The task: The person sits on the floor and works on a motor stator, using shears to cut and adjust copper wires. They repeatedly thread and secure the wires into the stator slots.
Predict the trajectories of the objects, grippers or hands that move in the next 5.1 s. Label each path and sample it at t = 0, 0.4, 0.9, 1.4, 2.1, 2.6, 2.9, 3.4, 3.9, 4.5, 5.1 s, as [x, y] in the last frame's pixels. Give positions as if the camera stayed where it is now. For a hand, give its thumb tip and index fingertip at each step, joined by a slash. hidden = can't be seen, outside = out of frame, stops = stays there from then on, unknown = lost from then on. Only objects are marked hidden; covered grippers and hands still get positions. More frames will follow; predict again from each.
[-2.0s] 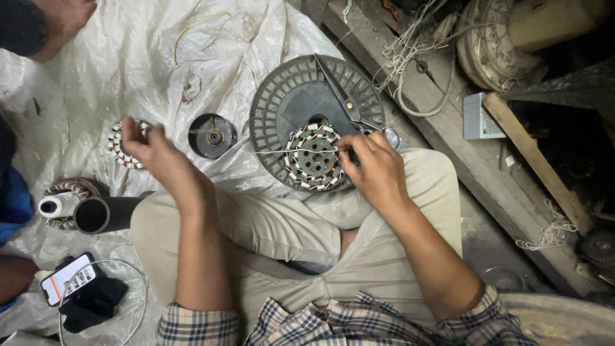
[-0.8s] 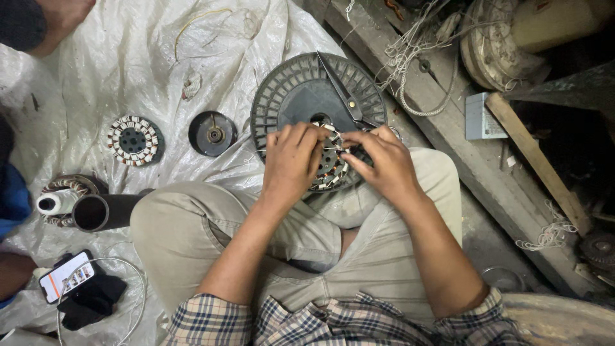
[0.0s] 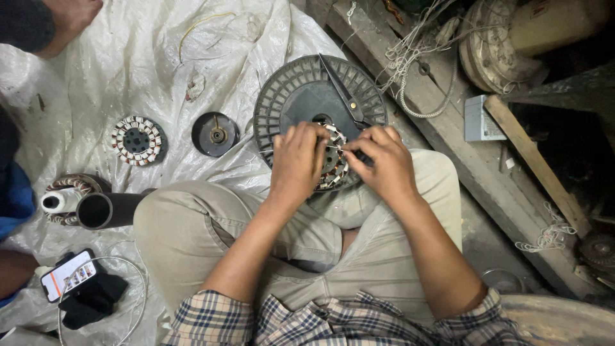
thin white binding string: [332, 147] [342, 152] [335, 150] [348, 154] [349, 151] [313, 147] [271, 154] [305, 161] [339, 150] stops
left hand: [326, 144]/[324, 135] [342, 160]/[345, 141] [322, 138]/[323, 130] [343, 166]/[346, 142] [336, 150]/[335, 146] [273, 115]/[275, 107] [189, 113]/[175, 98] [265, 129]/[272, 110] [337, 159]/[334, 142] stops
right hand: [346, 157]/[348, 147] [346, 156]/[355, 159] [348, 164]/[349, 145] [352, 164]/[357, 142] [357, 158]/[358, 135] [353, 155]/[351, 136] [348, 156]/[346, 138] [342, 149]/[341, 130] [345, 156]/[345, 132] [344, 153]/[338, 112] [354, 157]/[352, 116]

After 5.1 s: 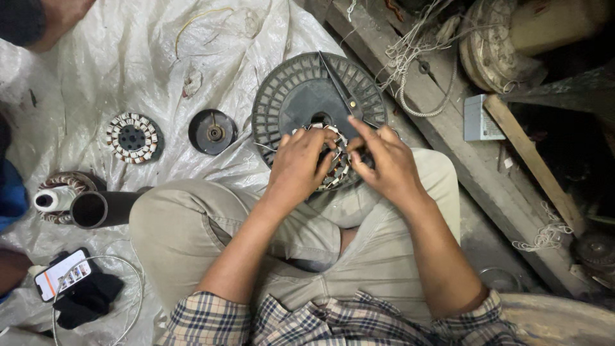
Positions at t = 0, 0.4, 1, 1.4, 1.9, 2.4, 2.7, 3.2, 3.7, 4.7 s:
right hand: [353, 158]/[352, 117] [349, 158]/[348, 117] [347, 160]/[346, 119] [348, 158]/[352, 121] [347, 155]/[357, 113] [345, 149]/[356, 114] [344, 153]/[345, 123] [342, 147]/[343, 128] [345, 153]/[352, 118] [343, 159]/[340, 118]

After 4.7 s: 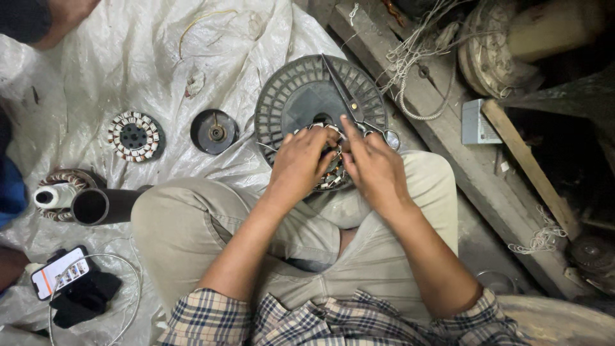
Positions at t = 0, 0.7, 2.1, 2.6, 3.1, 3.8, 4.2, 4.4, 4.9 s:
right hand: [345, 158]/[343, 117] [348, 166]/[354, 133] [350, 163]/[355, 140] [355, 161]/[362, 134] [351, 159]/[360, 137] [349, 162]/[353, 125] [350, 160]/[345, 118] [361, 156]/[367, 114] [350, 165]/[355, 137]

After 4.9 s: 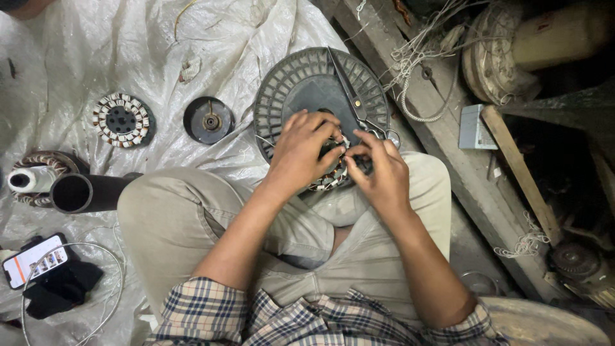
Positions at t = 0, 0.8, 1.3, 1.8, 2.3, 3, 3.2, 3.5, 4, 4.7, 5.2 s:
large metal shears: [357, 103] [357, 103] [357, 103] [357, 103] [357, 103] [363, 122] [390, 145] [394, 216] [368, 215] [369, 223] [384, 223]
left hand: [338, 151]/[334, 139] [336, 151]/[333, 137] [335, 150]/[334, 139] [332, 144]/[333, 130] [330, 140]/[334, 127] [336, 143]/[337, 136] [337, 141]/[337, 135] [336, 143]/[338, 136] [343, 164]/[342, 137] [334, 160]/[330, 152] [330, 156]/[326, 152]
right hand: [348, 159]/[356, 131] [345, 162]/[347, 131] [346, 158]/[356, 127] [344, 156]/[346, 110] [349, 158]/[352, 117] [362, 157]/[374, 138] [392, 171]/[389, 159] [378, 232]/[374, 209] [359, 234]/[348, 215] [367, 263]/[348, 214] [378, 222]/[362, 231]

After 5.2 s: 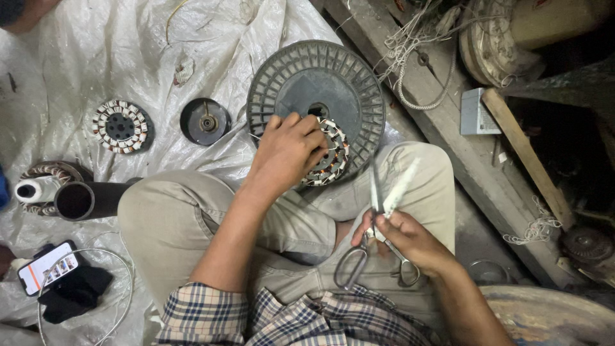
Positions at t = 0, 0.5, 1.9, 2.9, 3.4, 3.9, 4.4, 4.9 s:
large metal shears: [381, 217] [370, 201] [366, 199] [385, 186] [387, 203] [384, 149] [374, 146] [374, 146]
thin white binding string: [333, 148] [332, 148] [330, 153] [330, 153] [336, 150] [329, 150] [339, 149] [351, 153]
left hand: [324, 152]/[319, 148] [321, 154]/[320, 150] [337, 185]/[336, 117] [332, 183]/[330, 121] [328, 162]/[325, 150] [332, 138]/[319, 137] [340, 151]/[326, 156] [322, 199]/[323, 119]
right hand: [376, 216]/[360, 226] [357, 194]/[358, 222] [357, 189]/[358, 216] [380, 177]/[373, 197] [377, 196]/[376, 208] [360, 143]/[373, 102] [337, 165]/[342, 143] [383, 138]/[370, 160]

